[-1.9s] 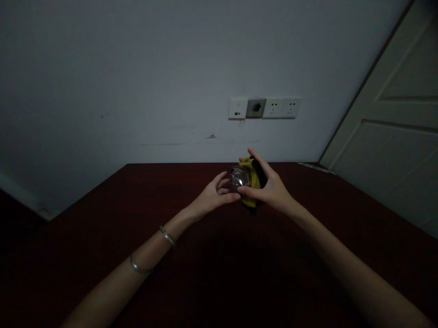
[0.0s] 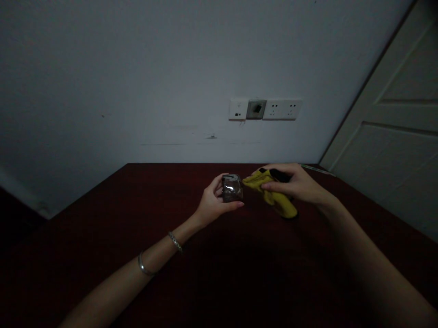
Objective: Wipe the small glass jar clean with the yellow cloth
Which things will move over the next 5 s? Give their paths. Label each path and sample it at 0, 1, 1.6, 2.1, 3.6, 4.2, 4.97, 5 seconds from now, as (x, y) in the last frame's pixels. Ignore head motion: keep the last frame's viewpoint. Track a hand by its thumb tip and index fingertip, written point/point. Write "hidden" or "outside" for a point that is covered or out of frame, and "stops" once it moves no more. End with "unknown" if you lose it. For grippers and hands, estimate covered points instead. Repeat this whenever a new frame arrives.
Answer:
yellow and black cloth: (272, 189) (269, 189) (273, 188) (276, 199) (270, 202) (268, 194) stops
left hand: (243, 206)/(230, 176) (247, 212)/(234, 177) (247, 212)/(233, 177) (245, 209)/(232, 176) (249, 210)/(236, 177) (251, 213)/(237, 178) (249, 208)/(234, 176) (249, 209)/(234, 176)
right hand: (260, 188)/(253, 178) (255, 184)/(249, 175) (259, 182)/(254, 174) (259, 198)/(250, 188) (256, 204)/(243, 192) (255, 192)/(242, 180) stops

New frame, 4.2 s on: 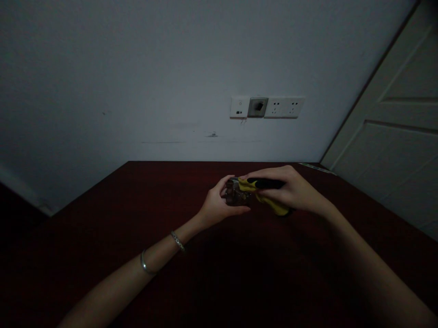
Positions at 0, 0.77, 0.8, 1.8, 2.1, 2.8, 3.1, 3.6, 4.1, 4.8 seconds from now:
small glass jar: (235, 191) (234, 190) (234, 190) (235, 192) (235, 194) (235, 196) (241, 201) (236, 194) (240, 190) (236, 188)
yellow and black cloth: (268, 194) (266, 195) (266, 195) (264, 198) (266, 198) (267, 204) (262, 190) (262, 203) (263, 182) (248, 186)
left hand: (250, 212)/(237, 178) (248, 207)/(234, 175) (248, 208)/(234, 175) (249, 211)/(235, 175) (249, 214)/(236, 177) (251, 215)/(238, 179) (253, 221)/(242, 181) (250, 214)/(238, 179) (250, 208)/(242, 184) (242, 187)/(243, 190)
right hand: (255, 191)/(241, 179) (254, 192)/(240, 181) (254, 191)/(241, 180) (251, 195)/(235, 189) (251, 195)/(237, 185) (248, 205)/(236, 201) (251, 189)/(239, 179) (247, 207)/(234, 203) (257, 180)/(245, 168) (237, 203)/(235, 166)

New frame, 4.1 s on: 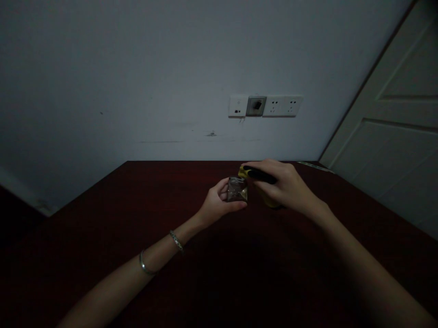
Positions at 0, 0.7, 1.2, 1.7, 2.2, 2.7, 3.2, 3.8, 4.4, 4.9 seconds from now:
yellow and black cloth: (261, 181) (246, 185) (255, 185) (253, 184) (262, 187) (266, 186) (271, 188) (272, 194) stops
left hand: (248, 207)/(240, 183) (240, 186)/(241, 189) (251, 211)/(232, 170) (252, 210)/(238, 176) (252, 210)/(236, 175) (251, 211)/(234, 174) (246, 215)/(232, 176) (248, 214)/(232, 175) (248, 216)/(234, 176) (250, 218)/(235, 177)
right hand: (255, 179)/(242, 167) (235, 202)/(232, 165) (238, 188)/(241, 163) (237, 184)/(235, 163) (253, 164)/(242, 161) (250, 184)/(246, 169) (257, 184)/(249, 173) (255, 192)/(247, 181) stops

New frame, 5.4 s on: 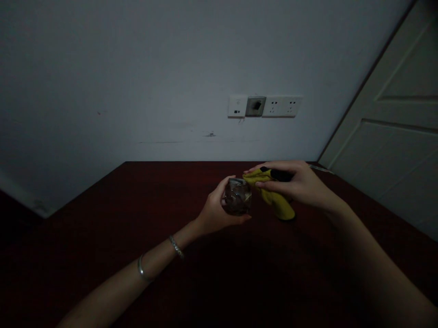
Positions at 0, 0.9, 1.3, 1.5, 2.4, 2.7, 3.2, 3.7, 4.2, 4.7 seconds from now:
small glass jar: (237, 196) (236, 196) (240, 198) (240, 200) (241, 202) (247, 207) (247, 208) (239, 195) (236, 190) (236, 194)
yellow and black cloth: (273, 190) (271, 195) (269, 190) (270, 195) (276, 203) (270, 196) (274, 203) (280, 186) (272, 191) (269, 189)
left hand: (251, 220)/(236, 177) (250, 219)/(236, 178) (254, 223)/(240, 179) (252, 223)/(239, 179) (255, 228)/(243, 183) (258, 233)/(247, 186) (255, 231)/(251, 192) (254, 221)/(239, 182) (253, 212)/(238, 179) (251, 217)/(235, 179)
right hand: (257, 186)/(247, 175) (258, 198)/(244, 183) (255, 189)/(243, 178) (255, 196)/(241, 184) (257, 200)/(245, 197) (253, 192)/(243, 188) (256, 201)/(245, 204) (264, 182)/(251, 172) (256, 188)/(243, 178) (254, 186)/(243, 174)

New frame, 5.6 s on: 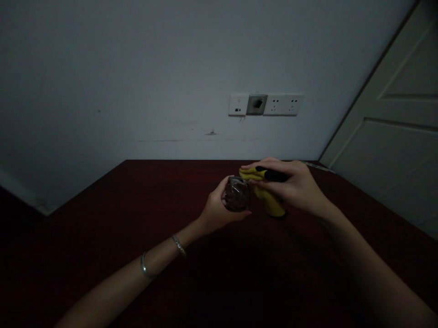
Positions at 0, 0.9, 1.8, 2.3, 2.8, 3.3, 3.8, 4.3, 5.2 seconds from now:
small glass jar: (237, 193) (237, 191) (236, 194) (228, 184) (232, 184) (230, 183) (232, 184) stops
yellow and black cloth: (268, 186) (265, 188) (259, 190) (270, 189) (265, 183) (269, 196) (266, 189) (267, 184) (263, 200)
left hand: (252, 216)/(237, 178) (250, 212)/(235, 174) (250, 212)/(235, 176) (243, 200)/(231, 175) (247, 197)/(236, 179) (246, 198)/(236, 180) (248, 199)/(237, 177) (247, 200)/(236, 179) (248, 204)/(236, 182)
right hand: (253, 183)/(243, 171) (254, 184)/(239, 173) (250, 189)/(235, 181) (256, 185)/(243, 175) (253, 179)/(243, 168) (253, 196)/(243, 185) (252, 189)/(241, 177) (254, 181)/(242, 170) (250, 201)/(236, 196)

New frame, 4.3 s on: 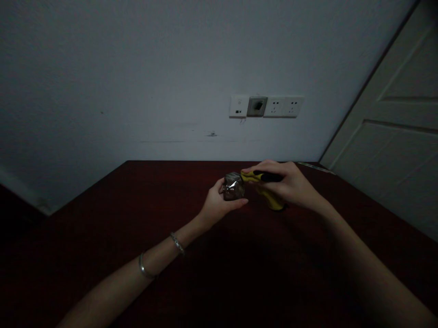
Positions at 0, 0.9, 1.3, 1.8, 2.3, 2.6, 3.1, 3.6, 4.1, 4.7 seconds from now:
small glass jar: (234, 186) (234, 188) (235, 189) (235, 190) (236, 191) (239, 197) (240, 200) (242, 189) (235, 182) (234, 185)
yellow and black cloth: (267, 186) (264, 201) (260, 190) (261, 192) (265, 202) (254, 191) (264, 205) (263, 179) (254, 179) (248, 182)
left hand: (248, 201)/(237, 180) (249, 205)/(237, 183) (250, 204)/(238, 182) (251, 206)/(238, 182) (253, 209)/(240, 184) (256, 214)/(242, 187) (255, 220)/(245, 193) (258, 209)/(247, 185) (250, 194)/(244, 182) (249, 196)/(244, 192)
right hand: (254, 183)/(244, 172) (251, 202)/(237, 197) (250, 188)/(237, 179) (251, 189)/(236, 183) (251, 201)/(236, 199) (251, 190)/(235, 189) (254, 205)/(243, 210) (258, 172)/(247, 161) (239, 206)/(246, 148) (232, 206)/(249, 152)

